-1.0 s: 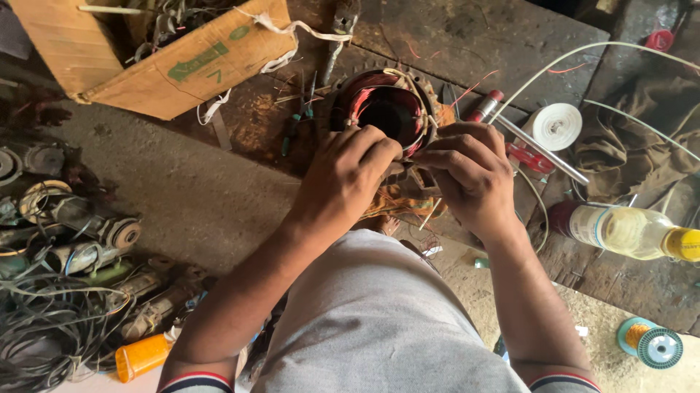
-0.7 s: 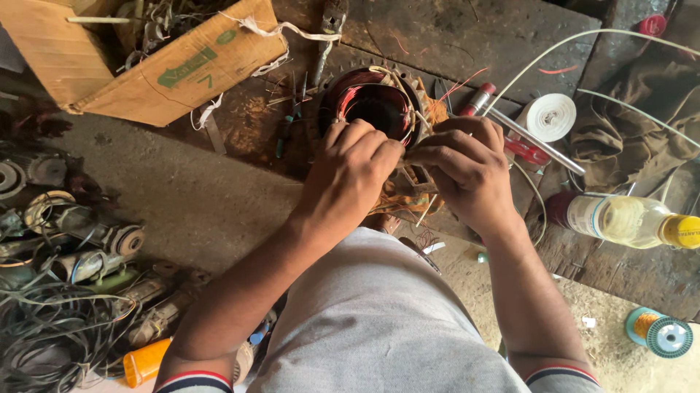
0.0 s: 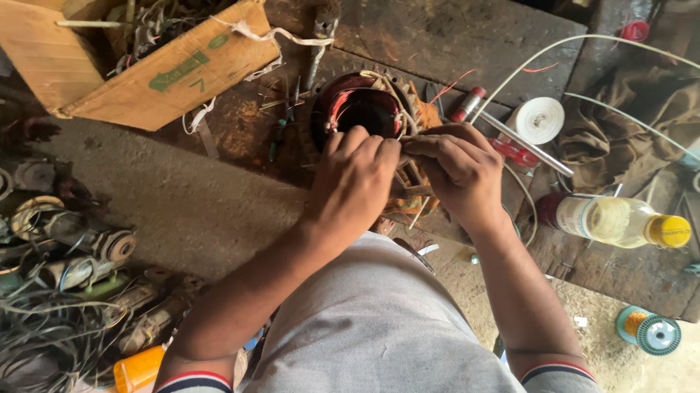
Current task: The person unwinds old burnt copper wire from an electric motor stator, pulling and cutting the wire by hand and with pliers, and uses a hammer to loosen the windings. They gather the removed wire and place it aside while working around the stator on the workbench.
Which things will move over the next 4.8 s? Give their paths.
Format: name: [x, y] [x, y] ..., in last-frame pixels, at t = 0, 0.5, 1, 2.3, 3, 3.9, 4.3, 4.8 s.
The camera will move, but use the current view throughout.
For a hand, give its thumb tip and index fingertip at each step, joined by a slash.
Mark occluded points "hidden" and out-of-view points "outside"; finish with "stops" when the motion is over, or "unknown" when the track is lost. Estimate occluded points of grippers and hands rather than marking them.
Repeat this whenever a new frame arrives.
beige sleeved lead wire: [402, 140] [382, 148] [363, 155] [381, 167] [353, 172] [372, 121] [372, 117] [370, 168]
left hand: [393, 155]/[390, 153] [370, 160]/[369, 156] [330, 161]/[336, 153] [338, 153]/[344, 144] [340, 190]/[349, 140] [346, 125]/[347, 111] [345, 144]/[336, 127] [355, 177]/[349, 160]
right hand: [413, 155]/[410, 142] [400, 172]/[394, 147] [386, 163]/[383, 147] [428, 158]/[431, 136] [394, 168]/[392, 151] [412, 154]/[417, 139] [423, 129]/[427, 115] [415, 161]/[438, 135]

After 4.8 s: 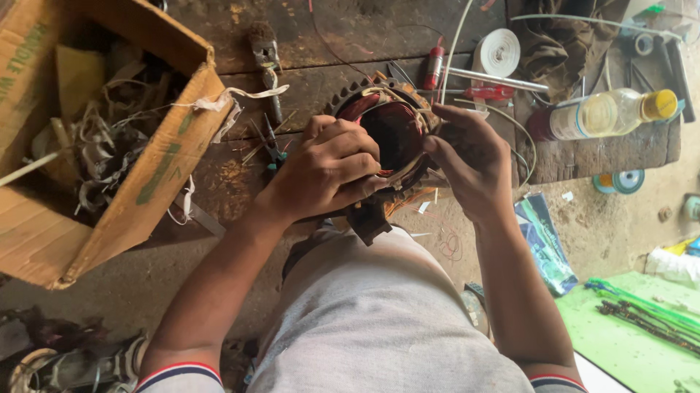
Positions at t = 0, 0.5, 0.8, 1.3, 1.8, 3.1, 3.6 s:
beige sleeved lead wire: [402, 171] [399, 174] [396, 166] [407, 167] [406, 169] [388, 172] [388, 172]
left hand: [386, 184]/[372, 171] [381, 180]/[376, 172] [385, 183]/[371, 172] [376, 186]/[395, 177] [379, 186]/[395, 175] [406, 102]/[417, 101] [313, 122]/[325, 106]
right hand: [427, 143]/[434, 109] [418, 146]/[440, 114] [421, 142]/[441, 110] [420, 141]/[433, 113] [418, 138]/[420, 116] [414, 134]/[424, 130] [459, 172]/[466, 146]

